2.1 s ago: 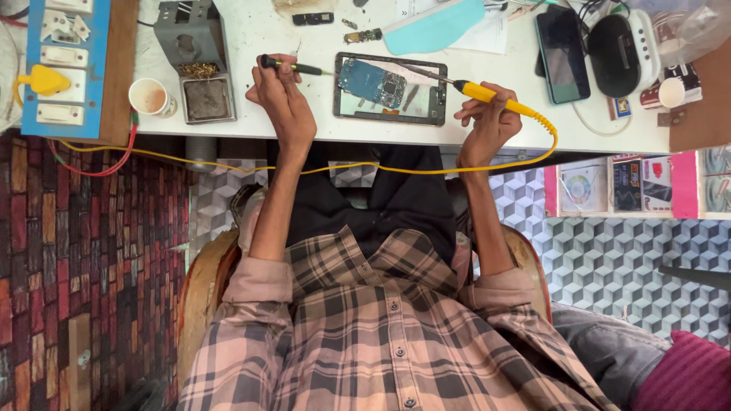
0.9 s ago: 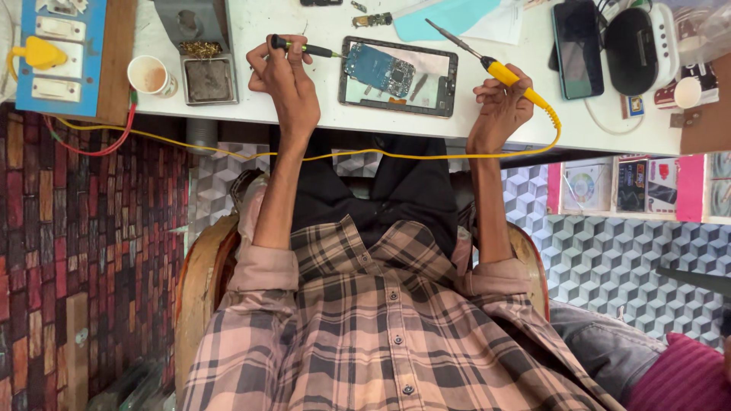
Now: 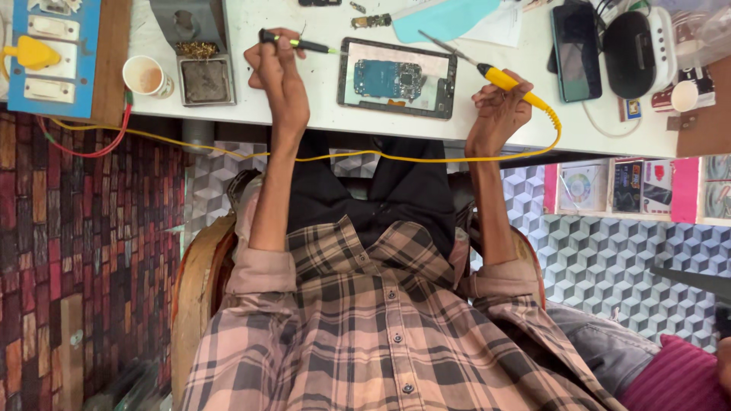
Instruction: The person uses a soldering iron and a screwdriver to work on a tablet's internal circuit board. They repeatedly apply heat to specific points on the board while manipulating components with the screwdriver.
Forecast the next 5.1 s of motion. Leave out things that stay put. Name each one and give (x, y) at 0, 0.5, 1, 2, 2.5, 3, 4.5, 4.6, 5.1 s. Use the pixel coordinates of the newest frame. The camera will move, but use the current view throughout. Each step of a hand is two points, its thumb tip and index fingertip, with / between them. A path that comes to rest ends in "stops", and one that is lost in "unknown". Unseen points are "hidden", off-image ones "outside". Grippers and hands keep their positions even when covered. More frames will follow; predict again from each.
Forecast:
yellow soldering iron: (495, 75) (506, 75) (496, 81) (511, 82) (497, 99) (493, 101) (493, 100) (494, 101) (486, 101)
black and green screwdriver: (298, 43) (309, 35) (322, 40) stops
left hand: (287, 41)/(304, 40) (294, 31)/(315, 35) (313, 33)/(329, 35) (310, 32)/(322, 35) (310, 34)/(323, 33) (308, 27)/(321, 31) (309, 31)/(322, 34) stops
right hand: (532, 83)/(504, 70) (538, 72)/(512, 72) (525, 73)/(509, 85) (544, 87)/(520, 76) (525, 91)/(501, 97) (524, 88)/(497, 95) (526, 94)/(500, 98) (526, 93)/(499, 98) (511, 78)/(498, 98)

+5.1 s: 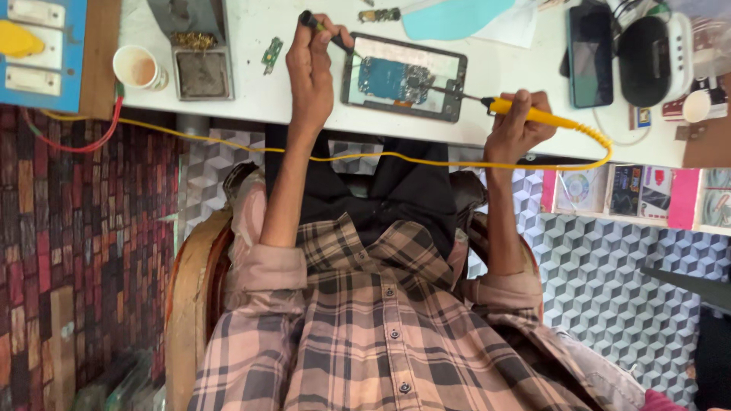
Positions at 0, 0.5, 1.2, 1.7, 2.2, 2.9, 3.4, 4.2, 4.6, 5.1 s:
yellow soldering iron: (500, 106) (483, 97) (487, 84) (502, 88) (528, 81) (507, 96) (502, 97) (503, 99) (489, 84) (489, 74)
left hand: (323, 31)/(336, 32) (323, 29)/(337, 31) (324, 35)/(338, 39) (321, 35)/(335, 35) (317, 30)/(332, 33) (321, 30)/(335, 35) (320, 32)/(336, 38) stops
right hand: (528, 84)/(512, 102) (489, 67)/(491, 96) (499, 66)/(493, 88) (537, 76)/(518, 79) (570, 81)/(534, 77) (545, 89)/(521, 93) (538, 90)/(516, 96) (536, 89)/(515, 96) (510, 60)/(502, 89) (489, 57)/(493, 61)

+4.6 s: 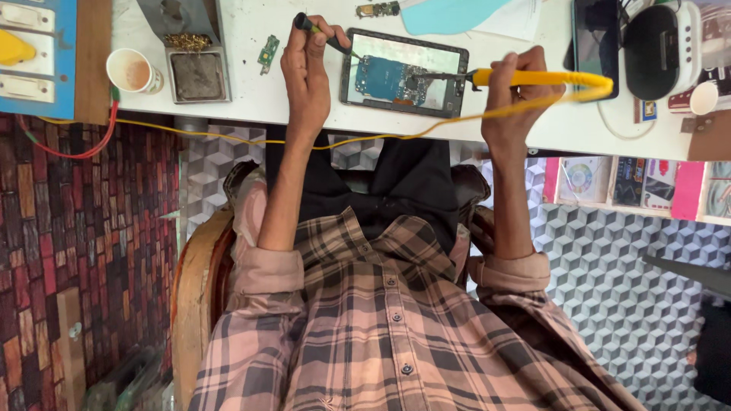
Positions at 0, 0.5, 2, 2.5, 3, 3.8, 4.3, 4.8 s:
yellow soldering iron: (488, 78) (487, 67) (506, 97) (488, 75) (475, 66) (517, 76) (512, 87) (506, 86)
right hand: (509, 52)/(501, 83) (487, 50)/(492, 54) (539, 87)/(521, 99) (511, 51)/(510, 76) (477, 50)/(482, 63) (554, 65)/(528, 75) (544, 73)/(522, 85) (540, 68)/(518, 83)

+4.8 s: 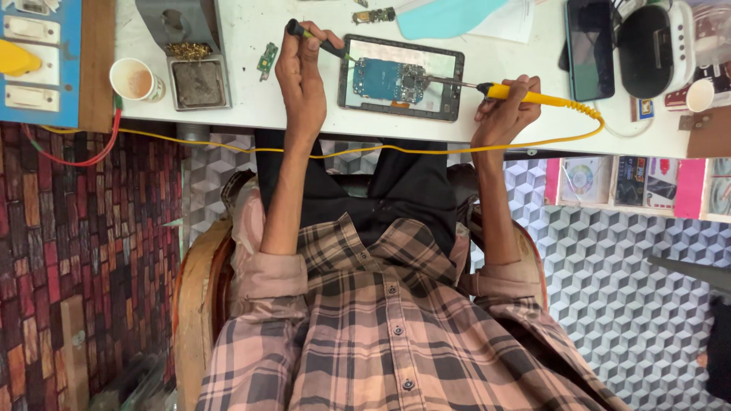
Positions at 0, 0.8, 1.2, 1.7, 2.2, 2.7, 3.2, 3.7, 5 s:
yellow soldering iron: (497, 91) (480, 82) (478, 78) (517, 87) (508, 104) (500, 107) (494, 106) (479, 93) (505, 91)
right hand: (529, 73)/(508, 88) (496, 57)/(502, 91) (494, 54)/(498, 92) (551, 69)/(525, 83) (541, 91)/(522, 104) (533, 90)/(515, 104) (525, 88)/(510, 105) (503, 63)/(498, 100) (530, 86)/(514, 87)

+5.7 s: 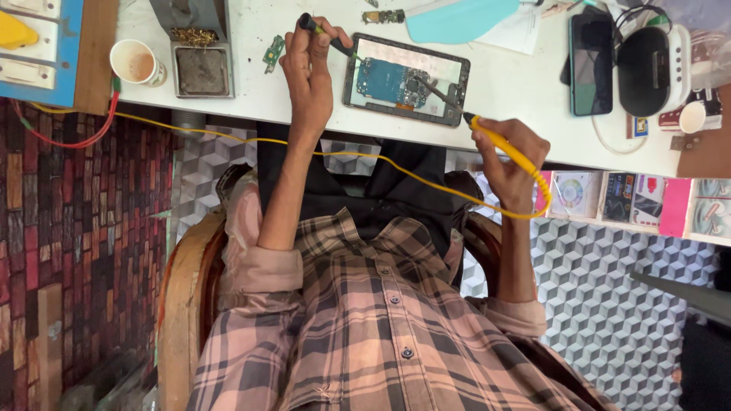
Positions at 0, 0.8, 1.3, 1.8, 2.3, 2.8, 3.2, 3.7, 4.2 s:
yellow soldering iron: (482, 128) (494, 134) (503, 119) (501, 117) (499, 117) (499, 119) (494, 115) (492, 115) (491, 109)
right hand: (477, 128)/(481, 122) (489, 142)/(497, 132) (539, 109)/(510, 117) (532, 107)/(505, 115) (528, 108)/(501, 118) (531, 106)/(503, 115) (523, 102)/(497, 112) (520, 99)/(495, 110) (518, 92)/(493, 105)

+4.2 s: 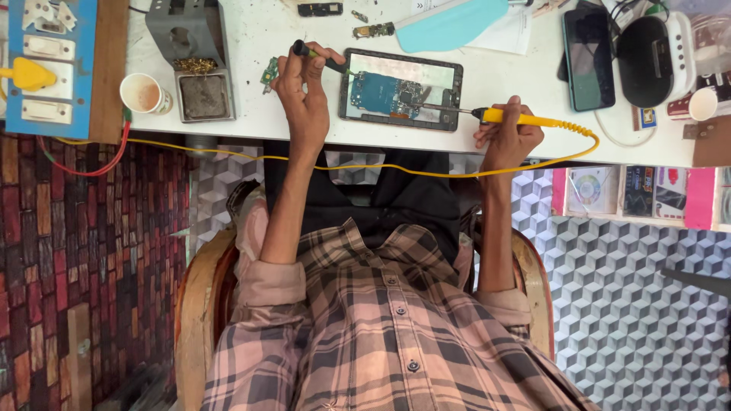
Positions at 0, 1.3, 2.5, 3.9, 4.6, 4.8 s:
yellow soldering iron: (492, 115) (492, 111) (497, 116) (509, 101) stops
right hand: (518, 97)/(494, 111) (506, 102)/(495, 109) (515, 102)/(501, 119) (536, 93)/(518, 100) stops

